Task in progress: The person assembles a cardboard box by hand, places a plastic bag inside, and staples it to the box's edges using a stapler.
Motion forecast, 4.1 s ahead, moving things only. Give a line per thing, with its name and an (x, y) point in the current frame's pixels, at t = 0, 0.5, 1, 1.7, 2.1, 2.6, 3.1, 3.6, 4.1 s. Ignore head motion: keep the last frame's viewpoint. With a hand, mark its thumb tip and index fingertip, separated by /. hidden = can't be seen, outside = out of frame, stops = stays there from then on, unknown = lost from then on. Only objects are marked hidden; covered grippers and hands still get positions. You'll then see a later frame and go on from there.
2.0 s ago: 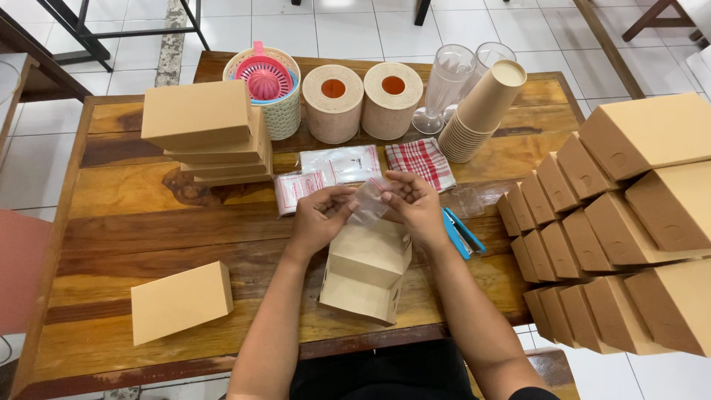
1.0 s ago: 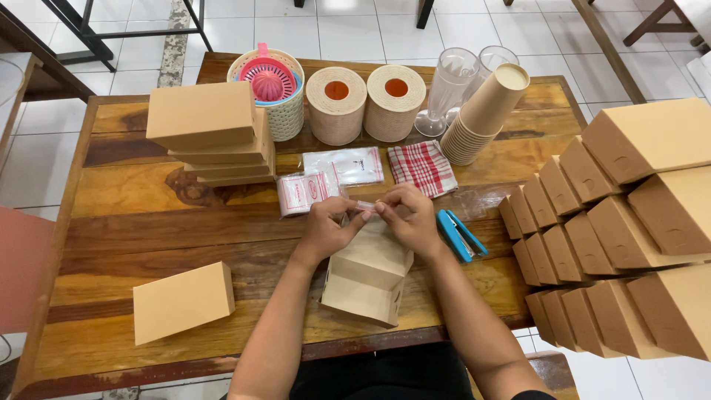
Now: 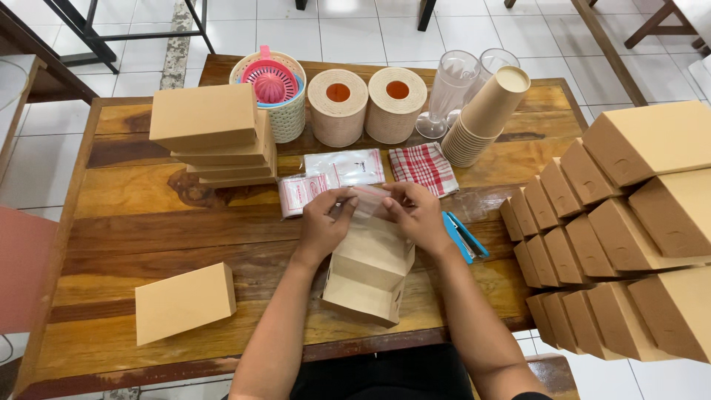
brown cardboard food box: (369, 270) (369, 268) (371, 236) (365, 221) (350, 224) stops
small clear plastic bag: (370, 202) (360, 203) (332, 187) (317, 180) (304, 177) (324, 192) (372, 211) (369, 206) (361, 197)
left hand: (355, 199)/(355, 194) (350, 199)/(351, 196) (324, 186)/(327, 183) (309, 180)/(311, 180) (296, 175)/(299, 176) (319, 191)/(319, 192) (368, 211)/(361, 211) (358, 203)/(353, 204) (347, 193)/(352, 189)
right hand: (384, 199)/(386, 187) (393, 222)/(398, 195) (395, 190)/(399, 180) (413, 179)/(414, 168) (393, 187)/(392, 176) (405, 187)/(413, 167) (374, 209)/(385, 205) (388, 197)/(393, 192) (392, 208)/(396, 210)

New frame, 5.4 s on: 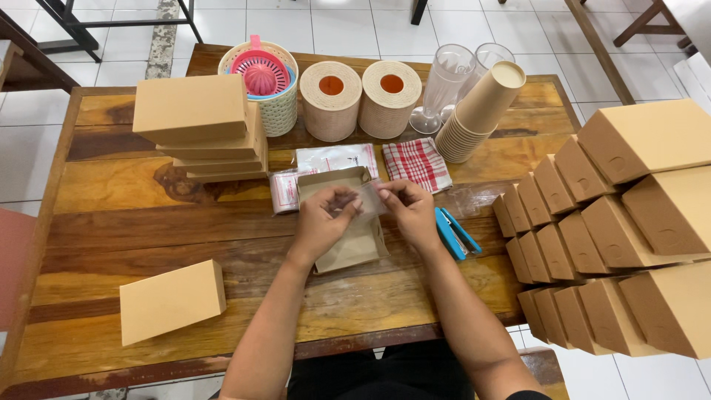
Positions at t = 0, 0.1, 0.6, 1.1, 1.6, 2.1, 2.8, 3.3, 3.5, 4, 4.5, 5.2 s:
brown cardboard food box: (342, 222) (342, 222) (342, 222) (342, 222) (329, 219) (328, 217) (352, 219) (357, 227) (370, 242) (356, 267) (361, 272) (366, 267)
small clear plastic bag: (370, 200) (368, 201) (364, 200) (361, 200) (352, 205) (345, 201) (363, 191) (370, 192) (380, 206) (347, 241) (349, 245) (350, 239)
left hand: (362, 203)/(358, 191) (359, 199)/(355, 189) (349, 193)/(352, 185) (346, 191)/(348, 184) (306, 178)/(298, 166) (290, 171)/(282, 159) (329, 217)/(333, 195) (277, 232)/(281, 198) (265, 186)/(283, 167) (347, 215)/(349, 202) (342, 218)/(342, 210) (350, 223)/(343, 207)
right hand: (379, 190)/(378, 185) (380, 192)/(379, 187) (379, 196)/(381, 190) (378, 195)/(379, 191) (369, 202)/(369, 199) (359, 202)/(359, 201) (375, 191)/(378, 193) (383, 186)/(389, 183) (376, 192)/(382, 189) (358, 231)/(363, 228) (360, 232)/(363, 229) (358, 218)/(356, 217)

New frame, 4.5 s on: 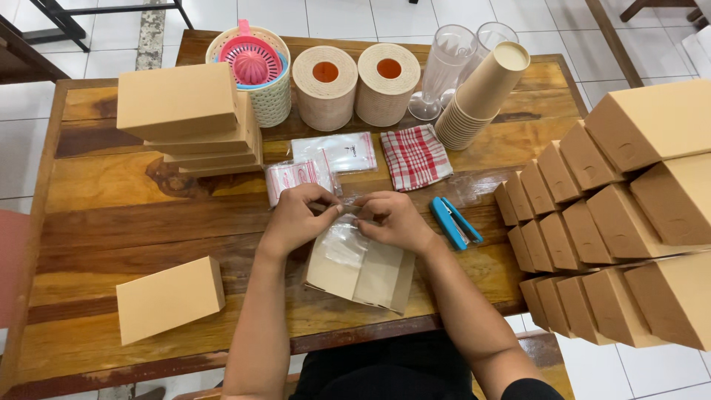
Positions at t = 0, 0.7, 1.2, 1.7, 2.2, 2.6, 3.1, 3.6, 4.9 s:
small clear plastic bag: (347, 238) (347, 232) (345, 228) (344, 227) (339, 224) (339, 225) (339, 219) (348, 221) (342, 221)
left hand: (339, 210)/(339, 202) (347, 215)/(340, 199) (337, 210)/(338, 201) (338, 208)/(340, 199) (335, 204)/(341, 199) (334, 197)/(345, 200) (333, 204)/(339, 193) (349, 198)/(347, 188) (339, 198)/(340, 192)
right hand: (357, 224)/(361, 221) (355, 211)/(353, 210) (350, 211)/(348, 209) (352, 210)/(351, 206) (355, 210)/(354, 209) (352, 207)/(351, 207) (348, 204)/(347, 199) (361, 201)/(361, 192) (356, 201)/(355, 200)

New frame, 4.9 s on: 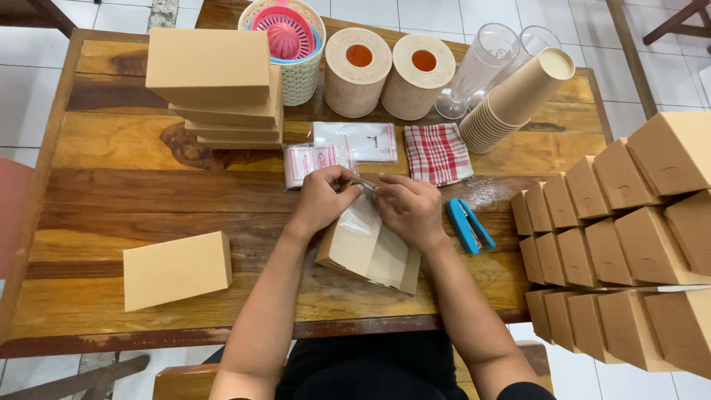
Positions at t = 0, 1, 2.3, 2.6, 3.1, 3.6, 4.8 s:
brown cardboard food box: (370, 244) (378, 241) (384, 239) (383, 242) (379, 244) (379, 248) (379, 252)
small clear plastic bag: (359, 211) (364, 216) (367, 213) (367, 215) (368, 217) (366, 223) (364, 230)
blue stapler: (469, 224) (469, 224) (491, 200) (444, 205) (410, 207) (384, 205) (375, 204)
left hand: (357, 188)/(359, 182) (359, 197)/(363, 185) (353, 194)/(358, 188) (356, 195)/(360, 187) (357, 195)/(363, 188) (358, 198)/(365, 190) (372, 215)/(371, 199)
right hand: (377, 193)/(377, 192) (376, 195)/(375, 191) (491, 209)/(488, 196) (409, 218)/(430, 196) (387, 227)/(402, 195) (374, 223)/(386, 187) (374, 219)/(377, 192)

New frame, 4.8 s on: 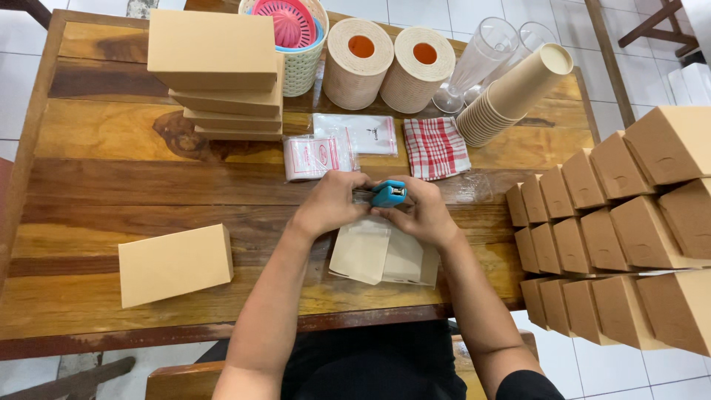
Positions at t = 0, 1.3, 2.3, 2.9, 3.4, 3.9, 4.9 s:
brown cardboard food box: (384, 244) (376, 228) (376, 233) (412, 172) (408, 167) (391, 175) (379, 153)
small clear plastic bag: (369, 222) (362, 200) (365, 201) (431, 153) hidden hidden hidden
blue stapler: (389, 194) (450, 170) (508, 174) stops
left hand: (377, 208)/(376, 192) (348, 183)/(351, 177) (367, 182)/(361, 154) (383, 181)/(384, 155) (383, 166)/(379, 158) (351, 158)/(357, 154) (327, 145)/(346, 141)
right hand: (379, 211)/(383, 185) (434, 189)/(447, 162) (382, 191)/(385, 188) (457, 160)/(459, 168) (445, 158)/(452, 166) (414, 178)/(431, 157) (404, 197)/(428, 157)

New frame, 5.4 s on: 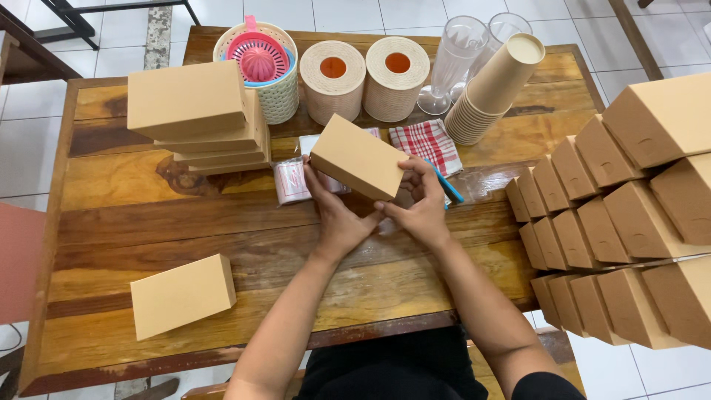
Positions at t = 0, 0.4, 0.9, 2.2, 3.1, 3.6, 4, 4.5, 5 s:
brown cardboard food box: (358, 158) (351, 162) (352, 161) (385, 178) (380, 182) (382, 179) (381, 177) (354, 157) (372, 163)
left hand: (388, 210)/(304, 167) (376, 206)/(292, 168) (384, 210)/(295, 169) (376, 203)/(366, 178) (369, 191)/(371, 192) (363, 190)/(369, 180) (367, 195)/(352, 160) (316, 170)/(323, 157) (347, 183)/(329, 150)
right hand: (377, 203)/(404, 166) (370, 208)/(396, 169) (371, 206)/(398, 168) (376, 203)/(404, 152) (382, 207)/(392, 162) (381, 205)/(392, 158) (377, 203)/(396, 156) (411, 191)/(447, 141) (407, 175)/(414, 147)

